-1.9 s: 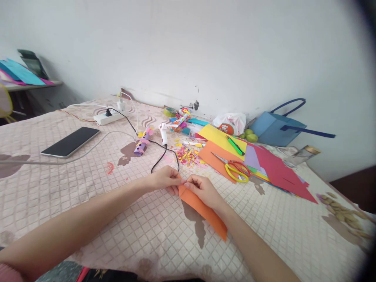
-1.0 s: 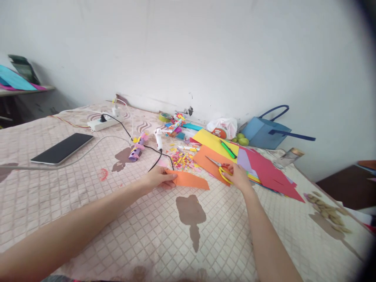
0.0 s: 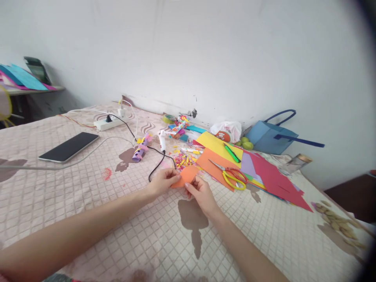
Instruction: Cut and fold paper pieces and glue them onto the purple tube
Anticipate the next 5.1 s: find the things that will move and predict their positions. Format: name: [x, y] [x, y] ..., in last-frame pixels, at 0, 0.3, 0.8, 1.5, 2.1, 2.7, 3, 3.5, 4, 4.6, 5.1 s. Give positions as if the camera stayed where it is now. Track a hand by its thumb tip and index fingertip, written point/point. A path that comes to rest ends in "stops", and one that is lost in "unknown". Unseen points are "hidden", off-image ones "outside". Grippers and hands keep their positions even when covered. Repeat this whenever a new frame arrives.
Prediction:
orange paper strip: [186, 175] [186, 175] [187, 174] [188, 174] [186, 174] [166, 208] [164, 210] [164, 207] [165, 207] [170, 198] [170, 195]
left hand: [184, 177]/[179, 181] [185, 179]/[181, 181] [184, 179]/[182, 178] [185, 179]/[183, 178] [183, 181]/[182, 179] [186, 182]/[183, 184] [186, 184]/[183, 186] [184, 175]/[178, 185] [186, 184]/[189, 192] [185, 178]/[183, 184] [184, 179]/[181, 184]
right hand: [186, 184]/[187, 185] [189, 183]/[191, 181] [190, 183]/[193, 182] [191, 182]/[194, 181] [190, 184]/[192, 183] [191, 182]/[188, 181] [187, 184]/[187, 190] [189, 182]/[186, 189] [193, 182]/[188, 184] [188, 184]/[190, 193] [185, 192]/[186, 174]

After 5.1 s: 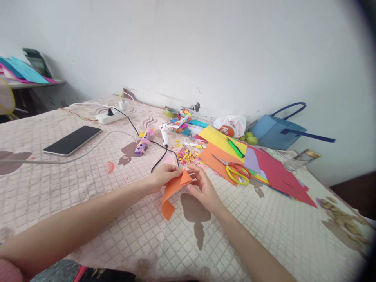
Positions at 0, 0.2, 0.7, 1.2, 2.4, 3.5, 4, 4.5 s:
orange paper strip: [173, 189] [173, 190] [179, 204] [178, 206] [166, 206] [160, 204] [164, 193] [165, 180]
red and yellow scissors: [233, 169] [233, 169] [233, 169] [233, 169] [233, 169] [233, 169] [231, 168] [241, 158]
left hand: [187, 173]/[184, 178] [188, 175]/[183, 180] [190, 180]/[183, 183] [189, 179]/[184, 183] [188, 177]/[182, 183] [189, 179]/[180, 182] [186, 185]/[183, 185] [183, 171]/[179, 171]
right hand: [188, 186]/[188, 168] [189, 182]/[188, 172] [193, 176]/[190, 179] [193, 178]/[189, 178] [188, 181]/[192, 188] [184, 189]/[189, 192] [230, 168]/[236, 168] [235, 161]/[235, 161]

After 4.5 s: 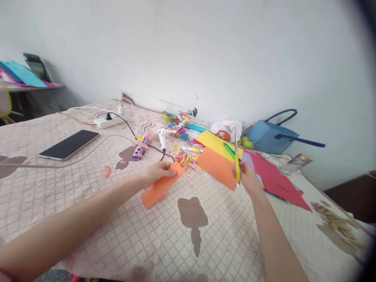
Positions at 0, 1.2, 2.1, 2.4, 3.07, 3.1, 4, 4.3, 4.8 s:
orange paper strip: [162, 185] [155, 170] [154, 169] [154, 170] [155, 171] [155, 171] [155, 173] [156, 176] [156, 176]
red and yellow scissors: [237, 162] [189, 193] [191, 194] [191, 195] stops
left hand: [180, 176]/[177, 176] [168, 162]/[169, 159] [167, 163]/[168, 159] [167, 165]/[168, 161] [168, 167]/[169, 163] [168, 167]/[169, 163] [169, 170]/[169, 167] [170, 173]/[170, 170] [171, 174]/[171, 170]
right hand: [231, 165]/[231, 166] [206, 183]/[180, 205] [200, 187]/[186, 206] [199, 188]/[186, 210] stops

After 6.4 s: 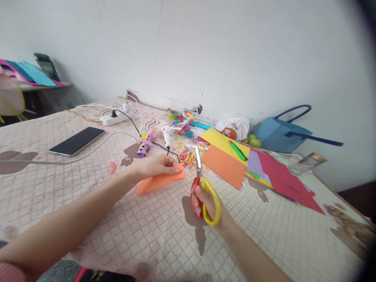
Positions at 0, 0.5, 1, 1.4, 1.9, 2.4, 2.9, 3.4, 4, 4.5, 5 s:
orange paper strip: [160, 181] [164, 191] [211, 166] [212, 170] stops
red and yellow scissors: [202, 186] [214, 176] [234, 168] [227, 171] [214, 175] [209, 177] [215, 173] [209, 177] [225, 172] [228, 175] [228, 175]
small folded orange paper piece: hidden [197, 180] [221, 174] [205, 176] [196, 178] [196, 184] [194, 181] [192, 180] [193, 177] [193, 183] [192, 184]
left hand: [181, 173]/[174, 176] [188, 180]/[180, 184] [220, 148]/[216, 150] [204, 176]/[197, 178] [196, 180]/[192, 181] [197, 192]/[195, 179] [191, 182]/[192, 178] [193, 185]/[190, 183] [193, 182]/[187, 179] [194, 187]/[190, 185] [194, 182]/[187, 182]
right hand: [197, 187]/[194, 196] [201, 180]/[206, 179] [220, 170]/[224, 171] [213, 170]/[213, 173] [200, 179]/[204, 178] [195, 183]/[200, 180] [201, 178]/[204, 179] [196, 181]/[200, 182] [226, 171]/[229, 169] [195, 181]/[195, 187] [193, 185]/[194, 189]

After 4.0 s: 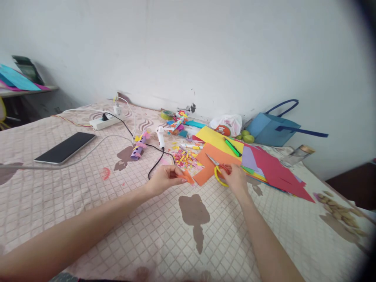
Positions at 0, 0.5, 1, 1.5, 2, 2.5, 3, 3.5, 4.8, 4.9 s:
small folded orange paper piece: [188, 177] [189, 183] [187, 184] [187, 185] [187, 187] [186, 191] [187, 187] stops
left hand: [188, 182]/[182, 180] [190, 187]/[185, 185] [189, 182]/[183, 182] [189, 182]/[184, 175] [189, 184]/[184, 176] [191, 191]/[187, 180] [190, 187]/[188, 190] [191, 186]/[188, 190] [190, 187]/[184, 191] [190, 187]/[184, 191]
right hand: [221, 168]/[224, 166] [190, 181]/[190, 187] [188, 185]/[190, 189] [188, 185]/[189, 190] [191, 181]/[190, 189] [188, 187]/[190, 193] [191, 182]/[191, 190] [190, 183]/[191, 190] [194, 179]/[189, 190] [195, 178]/[189, 190]

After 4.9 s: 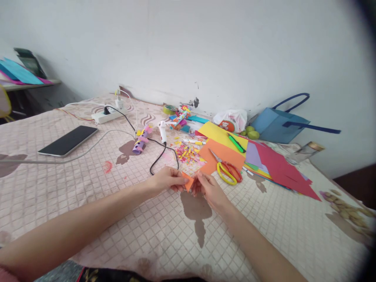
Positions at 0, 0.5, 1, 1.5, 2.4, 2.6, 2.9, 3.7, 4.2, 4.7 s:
left hand: [192, 181]/[186, 185] [194, 187]/[189, 192] [193, 197]/[190, 194] [193, 196]/[189, 198] [187, 164]/[185, 181] [191, 177]/[186, 183] [191, 178]/[187, 183] [191, 181]/[186, 185] [192, 180]/[185, 188] [188, 193]/[187, 188]
right hand: [197, 173]/[192, 185] [191, 179]/[193, 186] [191, 179]/[193, 187] [193, 177]/[195, 184] [191, 180]/[193, 188] [193, 177]/[192, 186] [192, 178]/[192, 186] [191, 181]/[191, 188] [190, 183]/[191, 188] [191, 180]/[193, 186]

